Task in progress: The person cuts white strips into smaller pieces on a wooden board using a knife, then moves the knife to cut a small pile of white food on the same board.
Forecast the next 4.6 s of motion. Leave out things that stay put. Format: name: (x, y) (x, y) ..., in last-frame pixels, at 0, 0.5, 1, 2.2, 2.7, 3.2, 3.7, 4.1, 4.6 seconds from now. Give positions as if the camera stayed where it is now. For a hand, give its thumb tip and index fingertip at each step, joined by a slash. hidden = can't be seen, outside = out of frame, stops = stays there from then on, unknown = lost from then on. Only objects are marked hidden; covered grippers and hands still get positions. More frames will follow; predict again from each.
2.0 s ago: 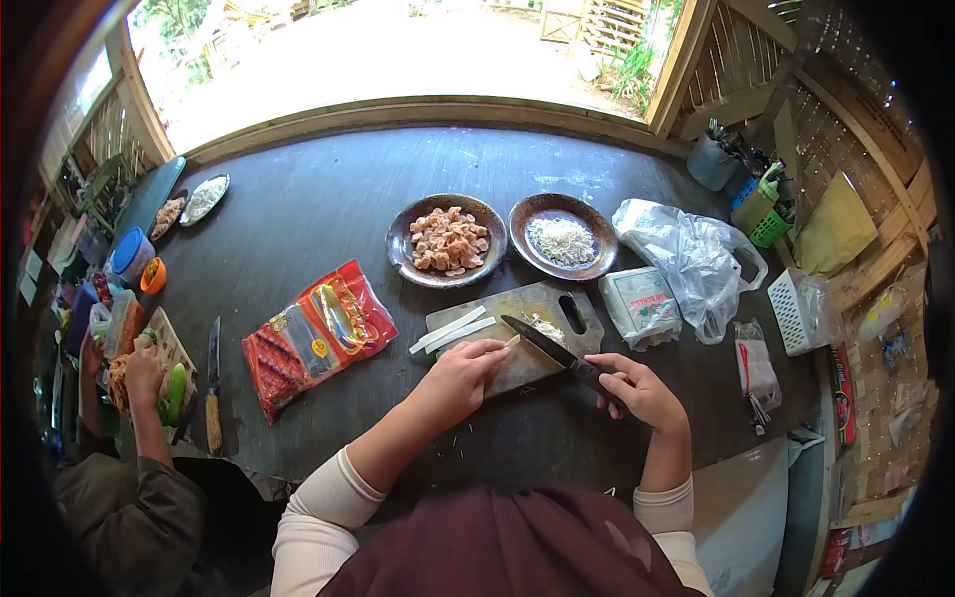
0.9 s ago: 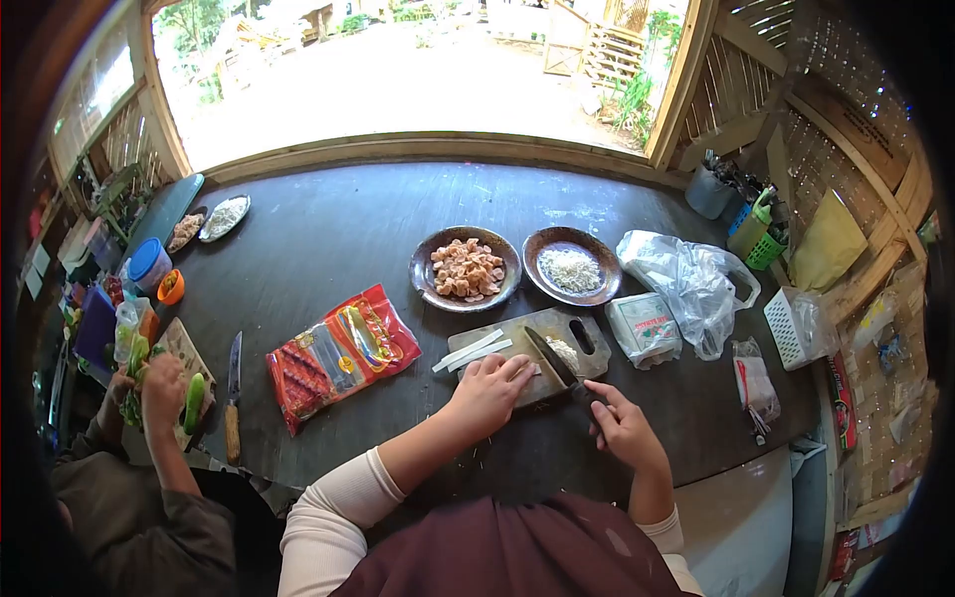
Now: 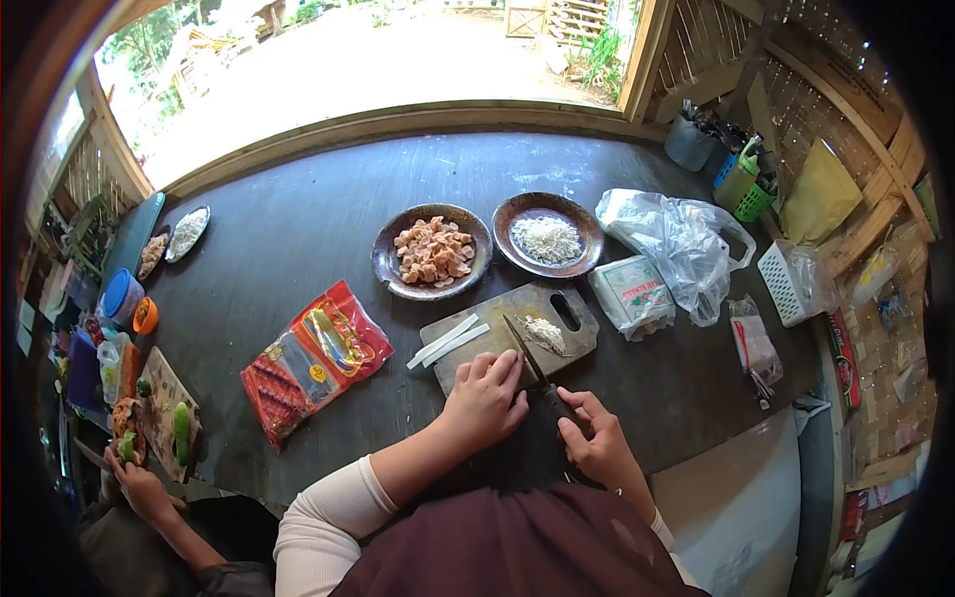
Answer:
black-handled kitchen knife: (540, 376) (541, 379) (536, 370) (535, 353) (533, 367) (532, 366) (535, 369) (535, 367) (531, 375)
right hand: (563, 423)/(560, 395) (562, 420)/(558, 393) (558, 412)/(555, 388) (546, 390)/(543, 363) (550, 403)/(548, 376) (551, 399)/(547, 373) (551, 406)/(550, 380) (549, 401)/(546, 374) (550, 410)/(548, 382)

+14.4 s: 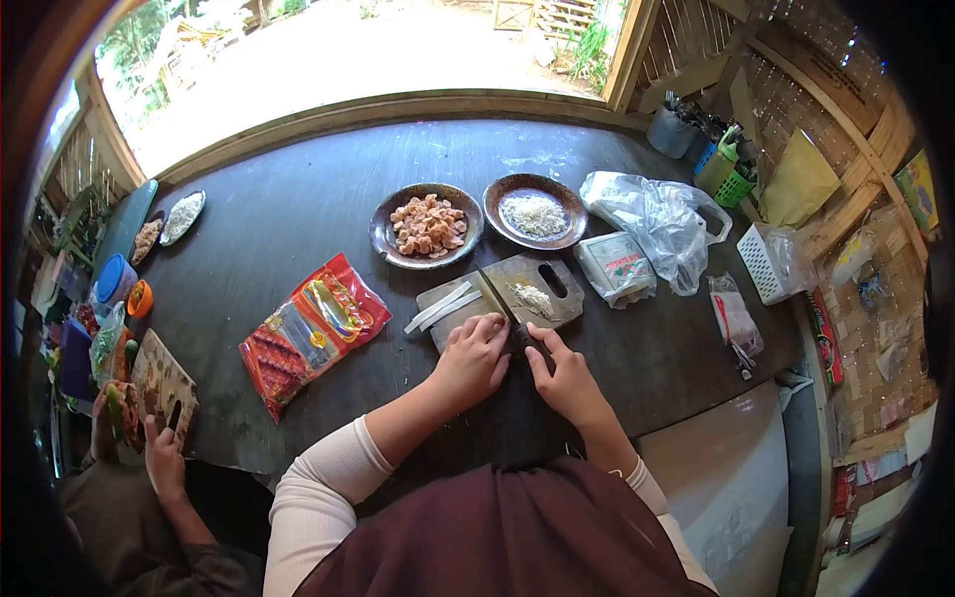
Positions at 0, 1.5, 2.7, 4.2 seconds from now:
left hand: (505, 362)/(505, 324) (502, 363)/(505, 328) (506, 362)/(508, 310) (504, 363)/(513, 303)
right hand: (533, 351)/(534, 327) (534, 357)/(536, 332) (546, 367)/(545, 344) (543, 363)/(544, 337)

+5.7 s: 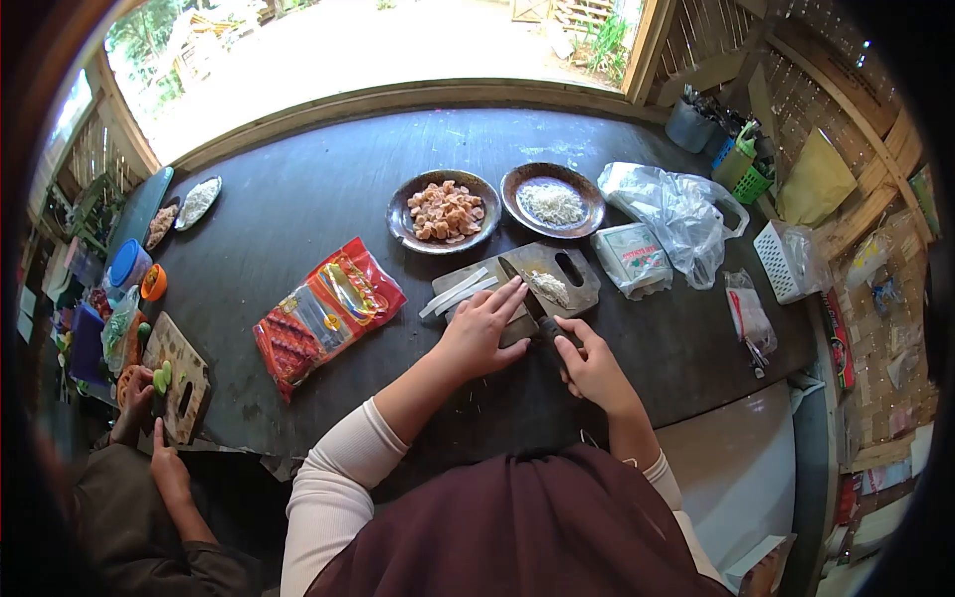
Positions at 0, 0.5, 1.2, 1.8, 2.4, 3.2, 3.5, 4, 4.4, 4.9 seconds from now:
black-handled kitchen knife: (543, 318) (550, 324) (546, 322) (546, 323) (557, 315) (550, 331) stops
left hand: (525, 347)/(525, 286) (522, 349)/(524, 297) (527, 351)/(526, 306) (525, 351)/(526, 307) (524, 347)/(524, 307) (501, 331)/(516, 316) (504, 338)/(525, 318) stops
right hand: (558, 343)/(556, 324) (566, 350)/(562, 332) (560, 345)/(554, 329) (562, 344)/(556, 329) (570, 339)/(564, 322) (571, 355)/(563, 335) (566, 371)/(562, 346) (564, 373)/(561, 347) (564, 370)/(561, 346) (564, 365)/(562, 339)

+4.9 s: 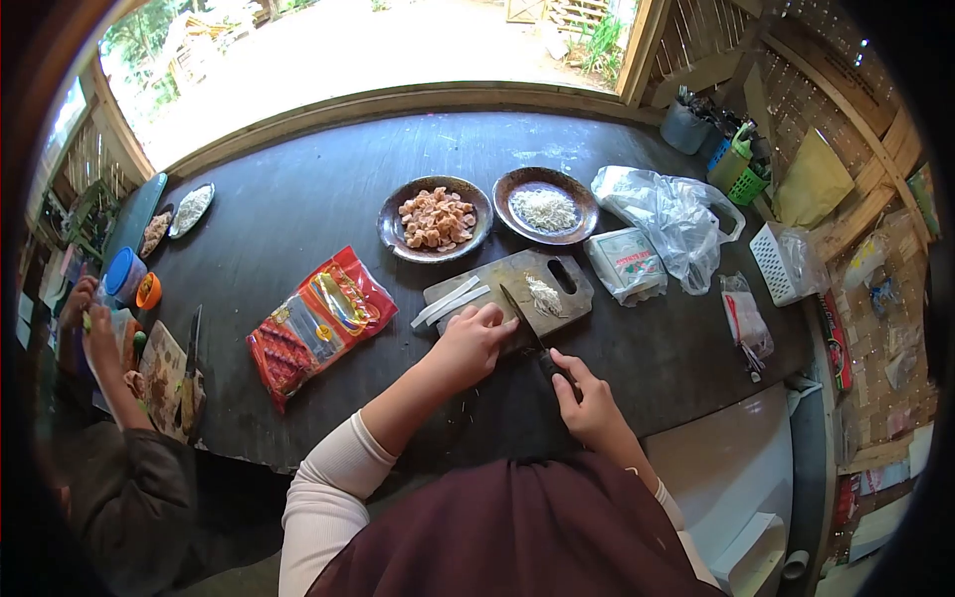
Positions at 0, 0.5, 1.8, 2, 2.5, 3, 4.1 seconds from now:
black-handled kitchen knife: (539, 346) hidden (536, 340) (536, 340) (534, 335) (550, 368) (552, 322)
left hand: (492, 345)/(519, 325) (493, 344)/(517, 326) (497, 343)/(525, 305) (498, 343)/(526, 305) (499, 342)/(525, 303) (499, 337)/(516, 304) (497, 339)/(503, 325)

